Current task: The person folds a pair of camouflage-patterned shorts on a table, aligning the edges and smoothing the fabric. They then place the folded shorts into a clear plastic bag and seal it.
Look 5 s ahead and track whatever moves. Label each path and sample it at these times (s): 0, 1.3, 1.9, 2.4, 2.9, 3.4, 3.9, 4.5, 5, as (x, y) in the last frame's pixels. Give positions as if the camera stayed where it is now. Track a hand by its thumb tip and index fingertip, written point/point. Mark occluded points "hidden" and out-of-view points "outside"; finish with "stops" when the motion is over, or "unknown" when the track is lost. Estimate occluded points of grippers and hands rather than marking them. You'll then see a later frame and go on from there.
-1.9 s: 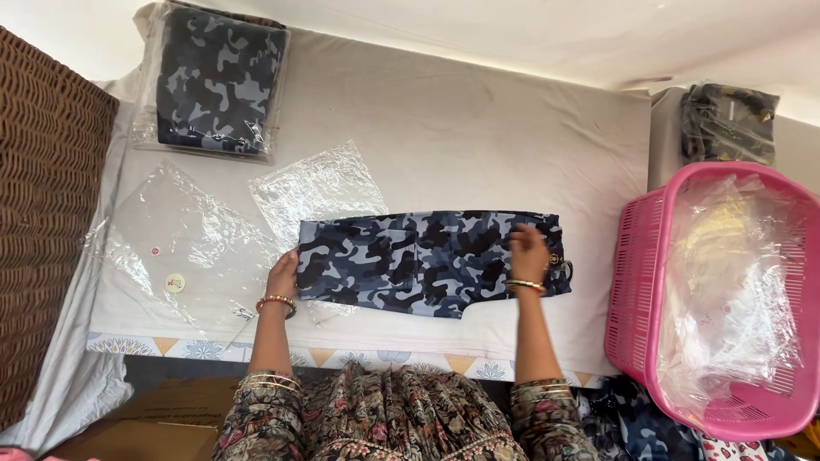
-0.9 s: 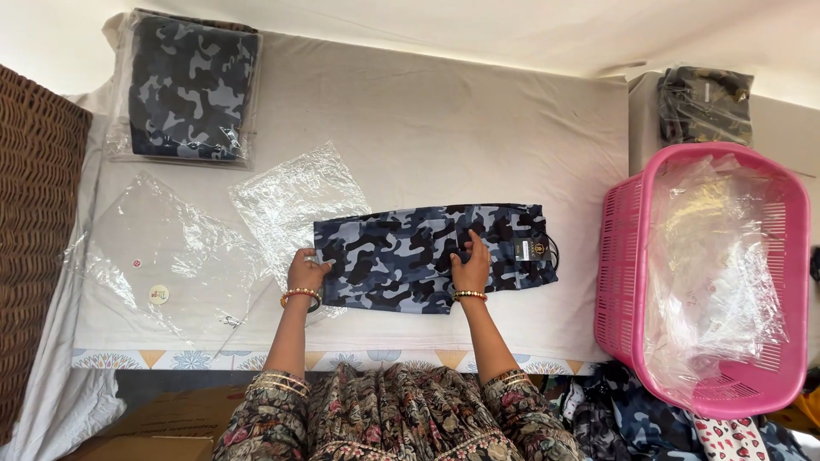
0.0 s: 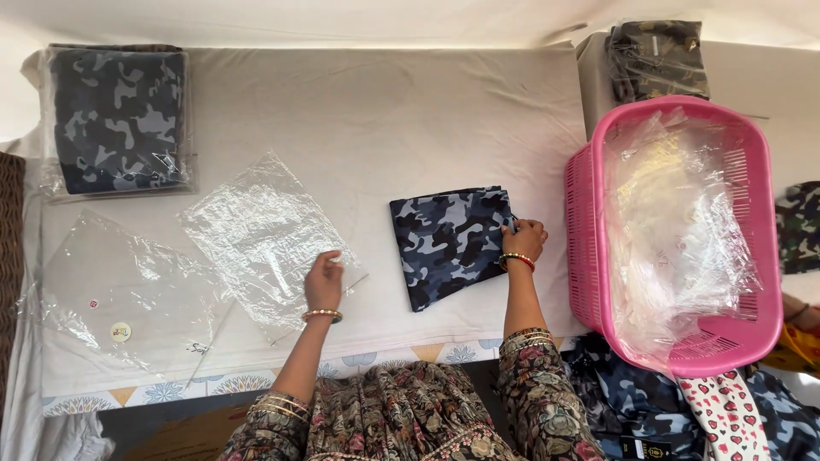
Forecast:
blue camouflage shorts: (454, 243) (367, 238) (363, 236) stops
left hand: (341, 264)/(339, 254) (327, 262)/(336, 261) (348, 285)/(328, 267) (369, 294)/(382, 273) (366, 274)/(369, 242) (369, 285)/(381, 272) (386, 288)/(398, 274) stops
right hand: (506, 226)/(516, 222) (381, 301)/(359, 284) (392, 300)/(385, 295) (390, 296)/(389, 284) (398, 288)/(387, 277) (414, 302)/(403, 297) (393, 293)/(394, 298) (409, 304)/(403, 296) (416, 270)/(418, 270)

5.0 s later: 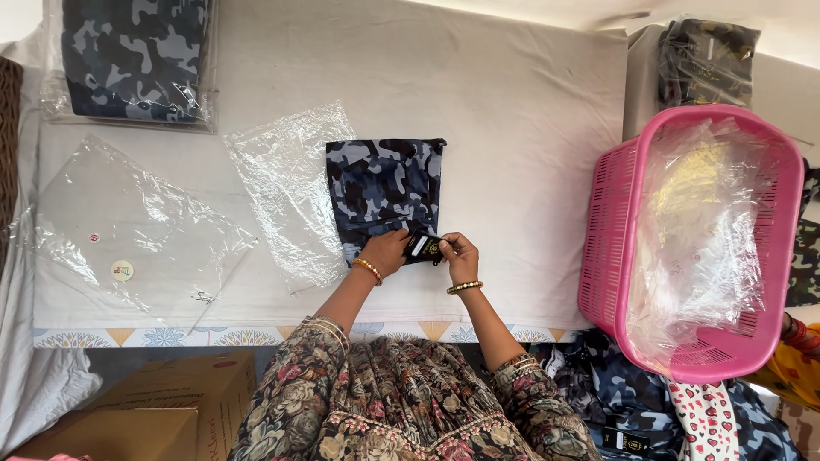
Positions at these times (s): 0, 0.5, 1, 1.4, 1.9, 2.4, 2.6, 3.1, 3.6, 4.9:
blue camouflage shorts: (386, 199) (385, 196) (384, 200) (391, 196) (401, 193) (427, 198) (446, 190) (482, 180) (484, 179) (447, 224)
clear plastic bag: (297, 196) (297, 196) (297, 196) (297, 196) (297, 196) (310, 194) (308, 195) (345, 145) (352, 147) (351, 182)
left hand: (405, 257)/(413, 242) (360, 239)/(358, 225) (375, 234)/(350, 220) (395, 236)/(369, 212) (361, 260)/(371, 250) (338, 251)/(340, 238) (348, 260)/(350, 238) (393, 162)/(388, 162) (328, 205)/(322, 211) (358, 228)/(366, 221)
right hand: (437, 243)/(438, 243) (425, 230)/(447, 216) (412, 231)/(420, 221) (407, 227)/(419, 211) (407, 226)/(421, 196) (435, 231)/(448, 195) (454, 228)/(468, 192) (484, 221)/(504, 186) (487, 222)/(508, 187) (459, 261)/(468, 214)

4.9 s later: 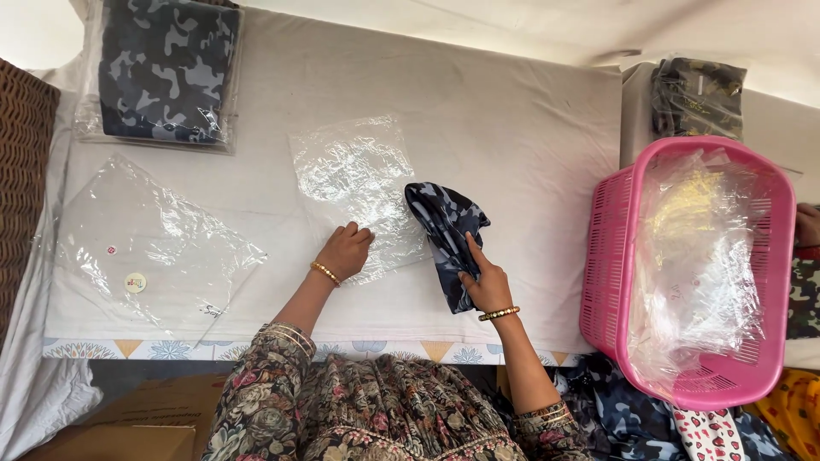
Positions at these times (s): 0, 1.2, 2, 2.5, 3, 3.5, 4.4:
blue camouflage shorts: (450, 241) (430, 242) (447, 233) (436, 216) (428, 214) (428, 217) (416, 218)
clear plastic bag: (360, 199) (432, 172) (452, 192) (435, 212) (430, 218) (431, 222) (419, 222)
left hand: (365, 245)/(372, 238) (419, 244)/(449, 216) (427, 258)/(447, 232) (456, 304)/(474, 283) (438, 309)/(444, 275) (412, 273)/(384, 251) (403, 282)/(395, 267)
right hand: (461, 277)/(470, 231) (456, 279)/(448, 255) (449, 270)/(463, 238) (450, 253)/(457, 219) (409, 285)/(411, 248) (453, 236)/(479, 218) (420, 222)/(430, 189)

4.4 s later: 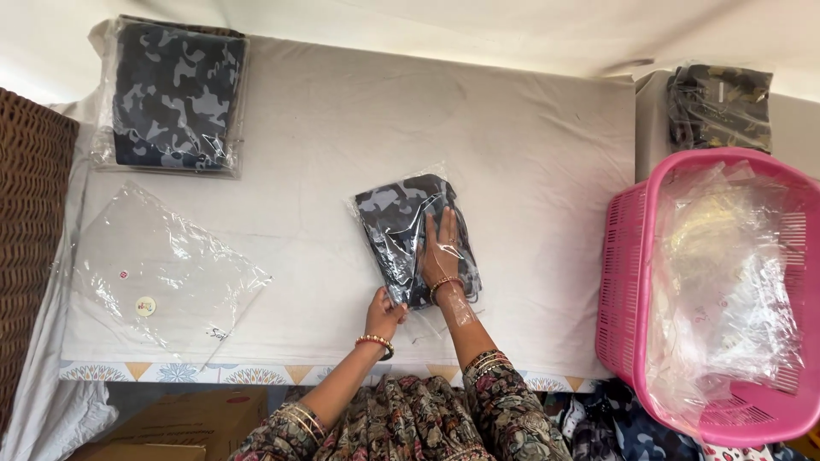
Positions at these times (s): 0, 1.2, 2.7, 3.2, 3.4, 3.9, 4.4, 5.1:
left hand: (405, 304)/(397, 288) (403, 310)/(395, 291) (402, 311)/(385, 293) (417, 317)/(416, 289) (416, 322)/(415, 292) (398, 323)/(424, 293) (401, 311)/(392, 297) (398, 312)/(396, 314)
right hand: (421, 244)/(430, 210) (400, 242)/(398, 214) (408, 294)/(401, 262) (466, 301)/(489, 276) (463, 298)/(477, 278) (468, 290)/(470, 285) (483, 268)/(491, 258) (481, 275)/(484, 262)

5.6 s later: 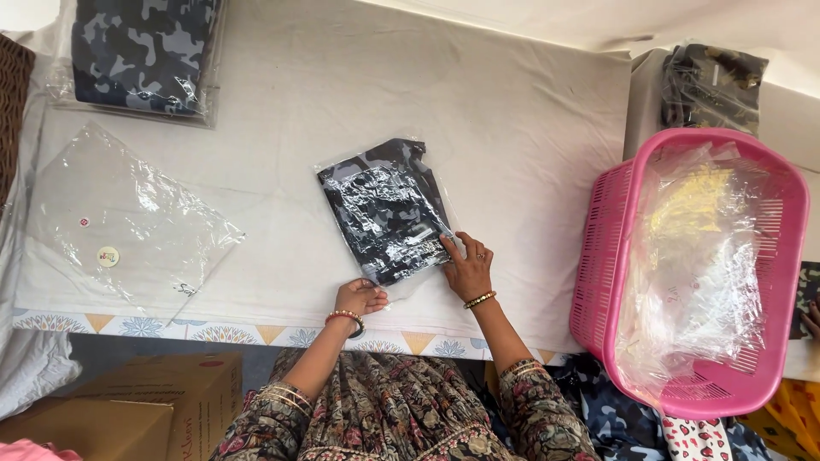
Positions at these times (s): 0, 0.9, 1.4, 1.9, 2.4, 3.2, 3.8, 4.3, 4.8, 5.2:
left hand: (379, 287)/(378, 286) (357, 277)/(354, 277) (347, 278)/(352, 276) (359, 257)/(347, 267) (355, 266)/(331, 256) (401, 293)/(400, 260) (398, 302)/(405, 269) (371, 296)/(363, 275) (422, 296)/(427, 277) (407, 259)/(407, 256)
right hand: (446, 271)/(442, 236) (465, 245)/(466, 248) (458, 254)/(456, 253) (451, 241)/(455, 249) (448, 244)/(454, 240) (405, 227)/(417, 198) (390, 203)/(409, 167) (433, 278)/(459, 245) (441, 274)/(453, 256) (444, 274)/(451, 266)

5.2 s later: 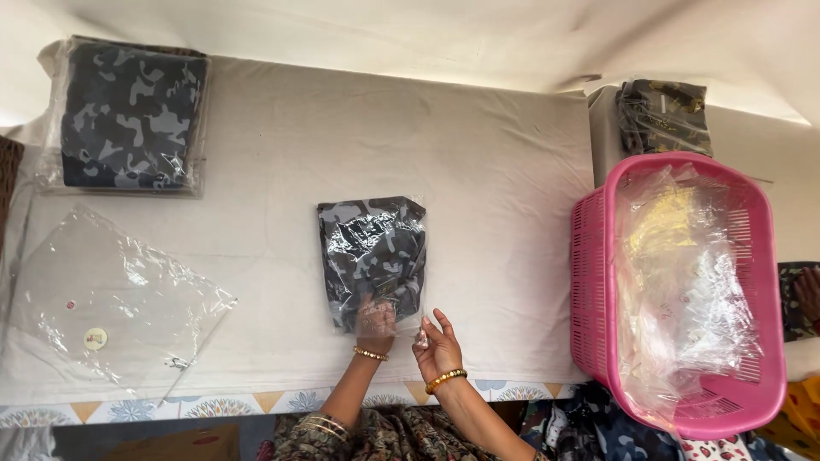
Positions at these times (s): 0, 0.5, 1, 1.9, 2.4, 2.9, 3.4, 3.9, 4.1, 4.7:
left hand: (390, 308)/(391, 306) (397, 253)/(407, 238) (407, 237)/(416, 209) (411, 222)/(415, 199) (417, 222)/(419, 195) (417, 227)/(419, 193) (411, 281)/(423, 245) (374, 391)/(397, 370) (345, 388)/(360, 372) (399, 386)/(411, 377)
right hand: (427, 321)/(434, 311) (428, 321)/(429, 310) (438, 309)/(443, 301) (424, 254)/(433, 232) (424, 254)/(430, 236) (425, 255)/(429, 237) (432, 256)/(431, 242) (450, 315)/(450, 311) (451, 339)/(453, 335) (425, 364)/(436, 360)

